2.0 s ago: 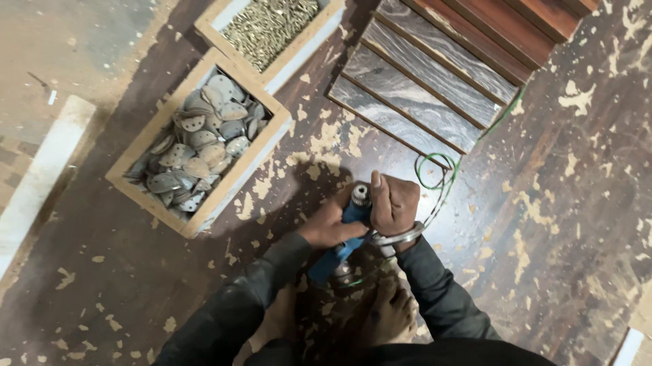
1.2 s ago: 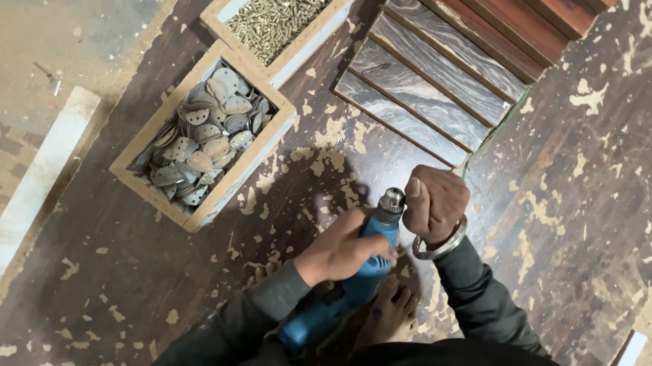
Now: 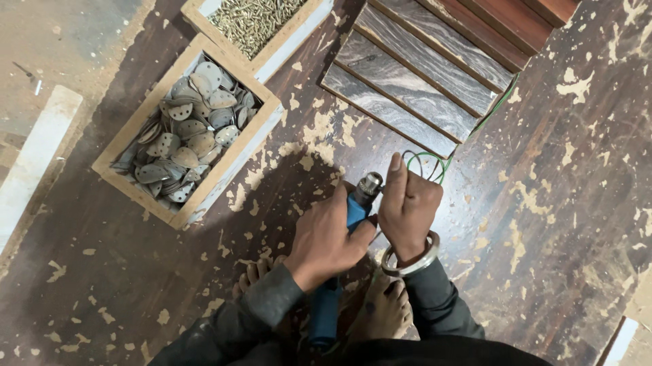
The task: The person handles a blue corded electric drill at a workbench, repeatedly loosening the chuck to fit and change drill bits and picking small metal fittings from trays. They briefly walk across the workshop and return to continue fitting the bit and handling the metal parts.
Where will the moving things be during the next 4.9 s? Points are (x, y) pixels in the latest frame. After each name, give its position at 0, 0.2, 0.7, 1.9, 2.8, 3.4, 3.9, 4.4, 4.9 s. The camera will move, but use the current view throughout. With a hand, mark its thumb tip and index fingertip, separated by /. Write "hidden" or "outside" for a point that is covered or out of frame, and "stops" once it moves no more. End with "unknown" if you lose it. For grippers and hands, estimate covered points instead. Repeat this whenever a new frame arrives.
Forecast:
blue corded electric drill: (351, 219) (354, 219) (360, 226) (366, 255) (362, 249) (362, 256) (364, 270) stops
metal chuck key: (382, 188) (384, 189) (388, 189) hidden (389, 212) (388, 219) hidden hidden hidden
left hand: (365, 224)/(343, 196) (370, 224)/(344, 180) (368, 235)/(347, 170) (378, 266)/(362, 197) (374, 261)/(361, 198) (373, 266)/(355, 202) (370, 281)/(369, 209) (369, 285)/(372, 212) (373, 282)/(383, 226)
right hand: (397, 159)/(393, 191) (399, 158)/(396, 190) (402, 168)/(393, 203) (398, 190)/(402, 207) (392, 182)/(393, 216) (404, 192)/(404, 218) (405, 208)/(411, 224) (401, 209)/(410, 219) (381, 219)/(403, 222)

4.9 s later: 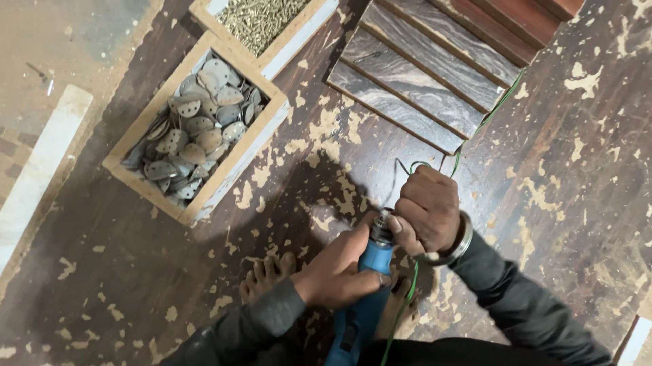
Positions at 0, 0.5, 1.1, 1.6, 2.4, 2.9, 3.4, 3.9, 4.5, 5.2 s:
blue corded electric drill: (372, 266) (363, 246) (362, 255) (363, 253) (354, 272) (343, 244) (344, 217) (334, 212) (348, 205) (350, 206)
metal chuck key: hidden (394, 205) (391, 218) (390, 216) (385, 199) hidden hidden hidden hidden (382, 169)
left hand: (381, 278)/(389, 222) (374, 256)/(365, 195) (386, 267)/(358, 204) (374, 266)/(359, 208) (346, 223)/(368, 224) (326, 196)/(343, 213) (355, 238)/(353, 179) (343, 231)/(349, 191) (368, 222)/(365, 178) (375, 225)/(366, 181)
right hand: (388, 214)/(410, 217) (403, 177)/(401, 216) (405, 193)/(399, 224) (404, 186)/(400, 205) (398, 186)/(392, 210) (340, 210)/(360, 182) (351, 187)/(357, 179) (346, 178)/(365, 179) (409, 169)/(392, 153) (397, 162)/(396, 163)

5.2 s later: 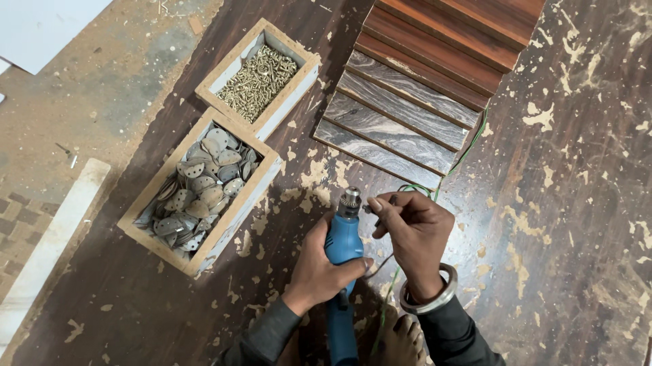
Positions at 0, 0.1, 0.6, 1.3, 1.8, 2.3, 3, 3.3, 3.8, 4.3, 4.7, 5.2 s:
blue corded electric drill: (343, 245) (343, 245) (341, 247) (342, 249) (351, 254) (350, 259) (343, 244) (340, 244) (342, 256) (350, 252) (348, 257) (348, 257)
left hand: (367, 261)/(356, 221) (368, 259)/(354, 222) (363, 258)/(332, 216) (363, 264)/(329, 220) (370, 269)/(345, 234) (371, 273)/(351, 234) (362, 256)/(333, 210) (359, 258)/(329, 220) (365, 267)/(343, 243) (369, 264)/(345, 236) (370, 271)/(346, 246) (370, 272)/(344, 248)
right hand: (381, 201)/(381, 202) (377, 199)/(382, 206) (367, 198)/(373, 202) (369, 196)/(374, 212) (401, 182)/(384, 211) (381, 188)/(380, 214) (366, 172)/(373, 208) (361, 173)/(376, 205) (358, 182)/(382, 209) (369, 177)/(385, 213) (365, 188)/(382, 215) (364, 189)/(379, 219)

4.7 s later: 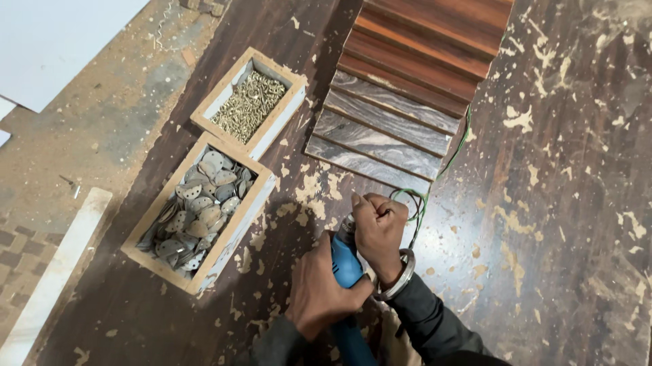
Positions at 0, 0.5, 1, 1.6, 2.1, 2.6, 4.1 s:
blue corded electric drill: (345, 265) (345, 266) (334, 257) (331, 261) (330, 262) (368, 238) (314, 217)
metal chuck key: hidden hidden (353, 217) (335, 202) (330, 213) hidden hidden
left hand: (367, 277)/(342, 255) (367, 279)/(341, 258) (357, 266)/(328, 243) (349, 246)/(329, 242) (346, 250)/(333, 235) (324, 231)/(308, 195) (263, 225)/(255, 215)
right hand: (357, 198)/(375, 223) (356, 199)/(372, 226) (357, 200)/(371, 197) (365, 269)/(344, 258) (355, 275)/(332, 294) (370, 262)/(381, 237) (343, 251)/(323, 183)

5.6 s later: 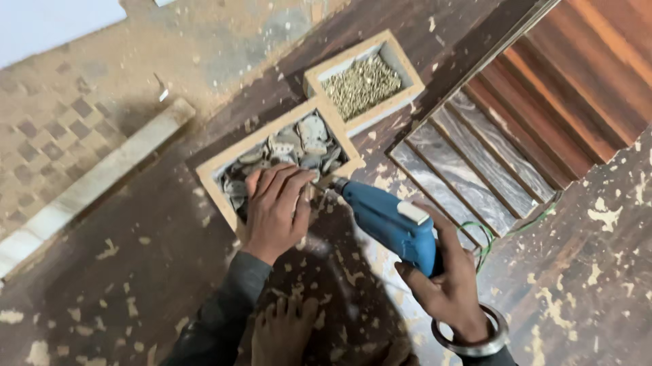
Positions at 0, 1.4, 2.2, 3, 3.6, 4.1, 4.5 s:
blue corded electric drill: (392, 224) (409, 252) (394, 264) (383, 260) (376, 247) (371, 235) (359, 221)
wooden box of metal plates: (279, 163) (279, 163) (279, 163) (279, 163) (279, 163) (267, 141) (266, 127)
left hand: (305, 192)/(310, 176) (423, 282)/(401, 222) (405, 291)/(394, 244) (396, 277)/(386, 239) (386, 261)/(376, 229) (383, 244)/(375, 213) (368, 228)/(363, 202)
right hand: (407, 266)/(424, 205) (431, 288)/(432, 227) (389, 300)/(391, 244) (386, 290)/(385, 230) (382, 277)/(378, 220) (376, 265)/(373, 208) (370, 250)/(367, 195)

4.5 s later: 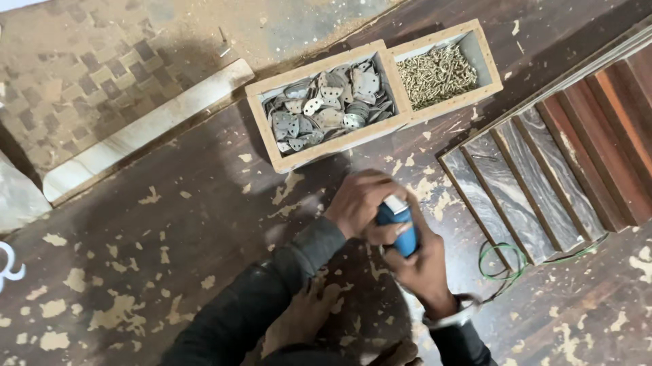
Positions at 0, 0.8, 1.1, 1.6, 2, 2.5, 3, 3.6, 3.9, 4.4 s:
blue corded electric drill: (395, 218) (399, 175) (400, 159) (399, 132) (434, 133) (428, 246) (416, 265) (385, 280) (389, 307) (378, 339)
metal chuck key: hidden hidden hidden hidden hidden hidden hidden (415, 236) (420, 279) hidden
wooden box of metal plates: (328, 106) (329, 58) (330, 49) (334, 27) (333, 3) (340, 43) stops
wooden box of brass screws: (440, 73) (453, 58) (452, 58) (458, 57) (454, 71) stops
left hand: (405, 227)/(403, 200) (408, 175)/(403, 150) (407, 159)/(404, 136) (411, 130)/(405, 106) (453, 131)/(443, 109) (446, 262)/(431, 229) (403, 245)/(391, 221) (408, 284)/(398, 275) (417, 317)/(399, 308) (412, 336)/(399, 330)
right hand: (399, 248)/(407, 194) (392, 201)/(407, 149) (394, 187)/(412, 137) (394, 164)/(414, 120) (419, 164)/(443, 120) (409, 270)/(423, 250) (418, 299)/(395, 277) (438, 303)/(435, 274) (434, 265)/(426, 281) (437, 281)/(434, 308)

